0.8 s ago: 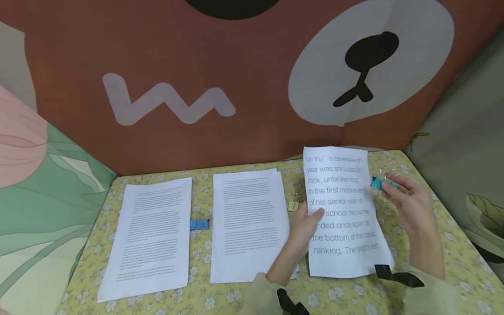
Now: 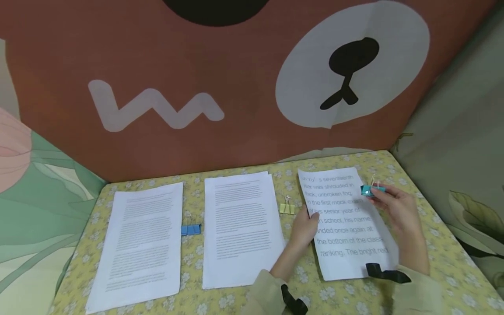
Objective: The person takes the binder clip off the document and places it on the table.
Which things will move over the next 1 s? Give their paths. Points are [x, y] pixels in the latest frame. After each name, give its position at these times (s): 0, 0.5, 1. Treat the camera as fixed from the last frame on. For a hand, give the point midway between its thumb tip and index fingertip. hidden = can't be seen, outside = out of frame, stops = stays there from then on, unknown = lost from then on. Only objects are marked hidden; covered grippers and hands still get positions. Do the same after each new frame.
teal binder clip: [372, 190] [378, 197] [383, 199]
left hand: [320, 207] [310, 217] [305, 213]
right hand: [375, 186] [383, 194] [391, 198]

